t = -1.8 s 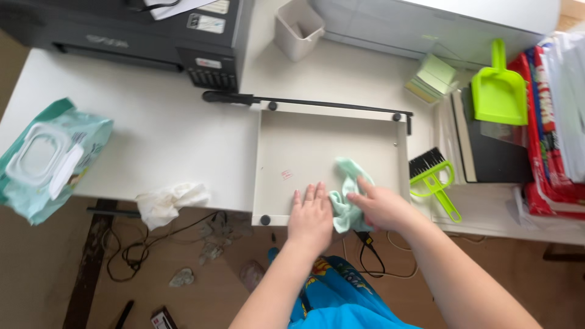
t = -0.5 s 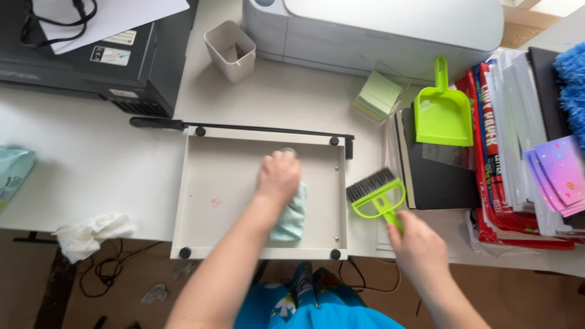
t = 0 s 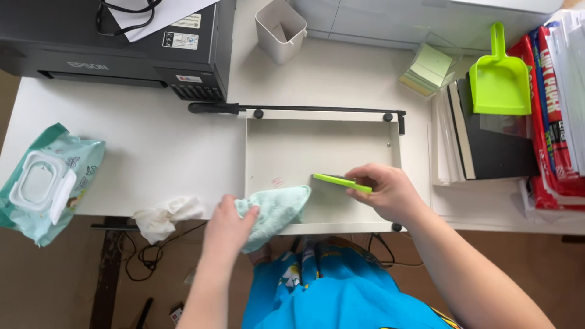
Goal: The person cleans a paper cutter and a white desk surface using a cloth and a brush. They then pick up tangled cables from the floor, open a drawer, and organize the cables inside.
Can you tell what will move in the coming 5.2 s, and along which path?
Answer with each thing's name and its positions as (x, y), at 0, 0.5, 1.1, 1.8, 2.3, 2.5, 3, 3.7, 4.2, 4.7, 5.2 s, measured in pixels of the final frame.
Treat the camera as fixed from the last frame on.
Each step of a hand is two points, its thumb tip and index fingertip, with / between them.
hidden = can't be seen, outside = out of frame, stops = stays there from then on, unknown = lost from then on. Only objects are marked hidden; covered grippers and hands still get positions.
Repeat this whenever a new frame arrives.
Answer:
white paper cutter with black handle: (324, 170) (324, 170) (324, 170) (324, 170) (324, 170) (324, 170) (324, 170) (324, 170) (324, 170) (310, 186) (283, 194)
mint green cloth: (272, 212) (225, 230) (126, 258) (175, 320) outside outside outside outside (282, 266) (257, 279) (238, 300)
lime green hand brush: (340, 182) (395, 183) (259, 208) (300, 219) (268, 162) (343, 147) (270, 144) (259, 146) (262, 224) (384, 202) (381, 219)
left hand: (259, 215)/(238, 209) (201, 227)/(203, 221) (109, 261)/(110, 249) outside outside outside outside outside (260, 259)/(261, 247) (271, 239)/(245, 235) (267, 274)/(234, 273)
right hand: (350, 197)/(349, 181) (409, 180)/(415, 181) (294, 193)/(292, 189) (309, 204)/(308, 203) (286, 177)/(282, 174) (362, 156)/(364, 151) (299, 155)/(287, 154) (272, 138)/(275, 133) (259, 194)/(262, 194) (374, 193)/(381, 193) (424, 197)/(407, 194)

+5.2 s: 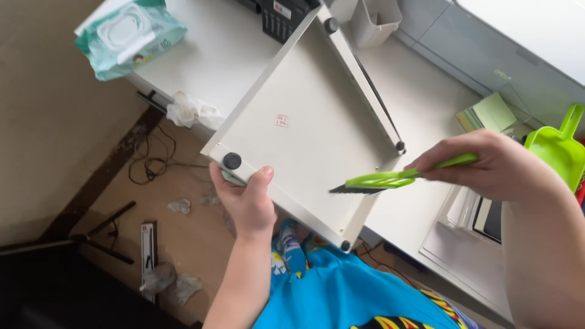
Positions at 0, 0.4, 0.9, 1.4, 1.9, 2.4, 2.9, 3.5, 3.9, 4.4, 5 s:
white paper cutter with black handle: (309, 135) (333, 103) (398, 101) (386, 97) (406, 112) (421, 110) (404, 113) (353, 95) (360, 93) (349, 90) (399, 78)
mint green cloth: (232, 178) (237, 166) (286, 156) (273, 162) (264, 145) (272, 145) (263, 137) (231, 129) (247, 143) (244, 150) (261, 169)
lime green hand brush: (384, 179) (306, 215) (372, 154) (311, 218) (377, 192) (373, 178) (370, 166) (309, 169) (294, 198) (391, 183) hidden
left hand: (265, 173)/(241, 158) (294, 162)/(259, 147) (318, 179)/(305, 161) (298, 182)/(285, 159) (311, 196)/(300, 161) (326, 201)/(313, 171) (307, 192)/(289, 163) (252, 144)/(240, 125) (268, 159)/(250, 139) (268, 158)/(251, 142) (301, 165)/(264, 142)
right hand: (431, 184)/(417, 175) (325, 223)/(315, 216) (404, 180)/(387, 176) (315, 220)/(312, 211) (386, 179)/(389, 175) (373, 181)/(382, 177) (377, 179)/(374, 169) (317, 185)/(319, 173) (301, 199)/(304, 191) (404, 194)/(402, 195) (198, 139)/(240, 111)

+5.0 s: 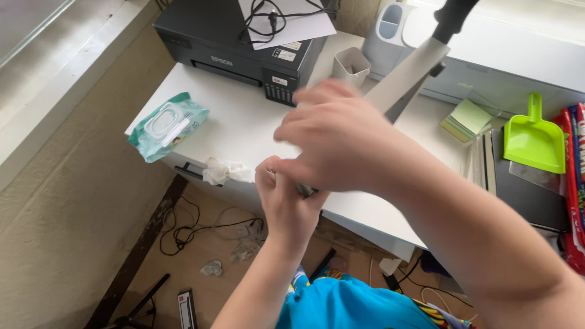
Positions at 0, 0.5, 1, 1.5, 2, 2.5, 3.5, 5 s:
white paper cutter with black handle: (384, 105) (370, 110) (363, 120) (393, 105) (402, 108) (404, 103) (369, 96) (352, 101)
mint green cloth: (303, 190) (285, 183) (473, 91) (359, 192) (384, 168) (388, 154) (382, 155) (375, 106)
left hand: (330, 181)/(301, 169) (335, 182)/(303, 177) (339, 169)/(319, 141) (349, 168)/(352, 162) (360, 174)/(358, 162) (362, 165)/(357, 156) (334, 157)/(333, 146) (324, 156)/(322, 146)
right hand: (268, 170)/(284, 150) (285, 175)/(292, 175) (445, 131)/(439, 132) (332, 206)/(328, 207) (372, 185)/(374, 172) (367, 180)/(362, 172) (377, 164)/(378, 147) (370, 125)/(364, 131)

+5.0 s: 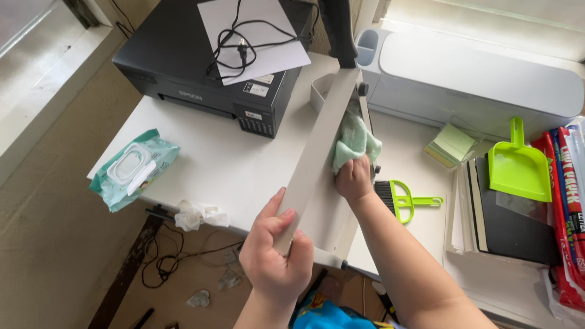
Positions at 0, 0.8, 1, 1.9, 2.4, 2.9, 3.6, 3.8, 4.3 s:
white paper cutter with black handle: (322, 169) (339, 160) (327, 169) (372, 163) (362, 161) (345, 151) (345, 142) (333, 146) (325, 161)
mint green cloth: (354, 143) (365, 138) (362, 171) (368, 202) (372, 198) (340, 208) (358, 174) (340, 200) (371, 73)
left hand: (294, 234)/(290, 224) (307, 231)/(304, 218) (293, 228)/(288, 218) (333, 233)/(331, 226) (314, 226)/(309, 220) (301, 217)/(297, 205) (304, 214)/(301, 199) (290, 205)/(287, 192) (284, 214)/(282, 205)
right hand: (350, 164)/(344, 169) (339, 150)/(366, 120) (361, 191)/(355, 194) (348, 245)/(345, 242) (341, 217)/(344, 214) (309, 242)/(308, 235) (347, 198)/(341, 186) (329, 239)/(313, 227) (368, 95)/(373, 65)

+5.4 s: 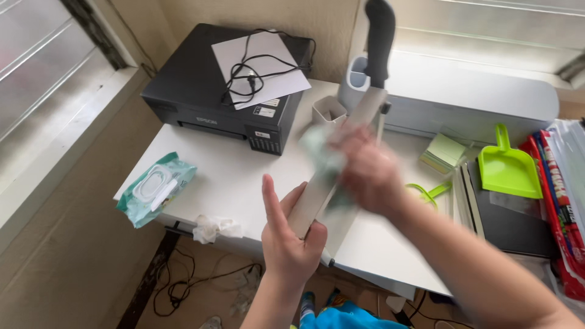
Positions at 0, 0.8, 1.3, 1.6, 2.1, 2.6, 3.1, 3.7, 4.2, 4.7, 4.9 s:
white paper cutter with black handle: (336, 174) (371, 186) (377, 193) (372, 195) (355, 180) (338, 167) (343, 160) (342, 170) (348, 190) (314, 262) (287, 277)
mint green cloth: (325, 157) (323, 239) (366, 202) (433, 127) (397, 162) (373, 169) (348, 229) (362, 251) (403, 268) (421, 240) (460, 224)
left hand: (315, 233)/(268, 191) (326, 242)/(335, 215) (346, 260)/(333, 227) (341, 253)/(337, 218) (316, 234)/(306, 206) (324, 210)/(301, 192) (326, 192)/(304, 190) (328, 205)/(302, 197) (365, 280)/(299, 204) (264, 285)/(265, 263) (258, 279)/(249, 261)
right hand: (345, 184)/(334, 172) (352, 253)/(333, 235) (379, 217)/(375, 213) (454, 143)/(445, 137) (422, 145)/(400, 146) (380, 188)/(369, 200) (341, 264)/(339, 266) (366, 260)/(364, 269) (381, 284)/(392, 271) (403, 273)/(423, 238) (475, 262)/(458, 239)

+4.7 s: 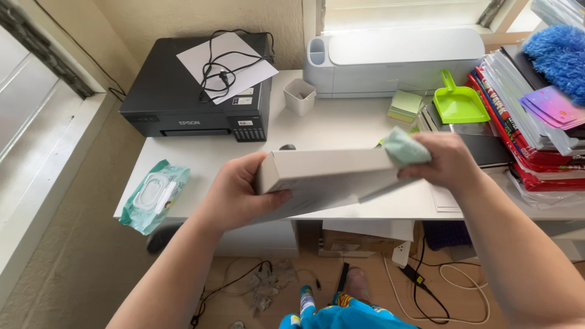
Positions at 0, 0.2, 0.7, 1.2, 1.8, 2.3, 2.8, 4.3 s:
white paper cutter with black handle: (324, 183) (308, 184) (301, 197) (294, 199) (293, 194) (303, 195) (315, 198) (349, 184)
mint green cloth: (404, 148) (429, 120) (361, 120) (352, 114) (339, 158) (326, 168) (332, 206) (379, 190)
left hand: (292, 196)/(288, 179) (286, 191)/(274, 182) (281, 224)/(271, 221) (263, 239)/(245, 217) (252, 230)/(232, 222) (254, 228)/(250, 232) (270, 244)/(273, 244) (322, 240)/(335, 242)
right hand: (397, 178)/(405, 148) (446, 140)/(430, 136) (360, 129)/(347, 130) (369, 112)/(365, 109) (345, 152)/(339, 157) (339, 167)/(330, 164) (353, 225)/(337, 208) (360, 215)/(367, 189)

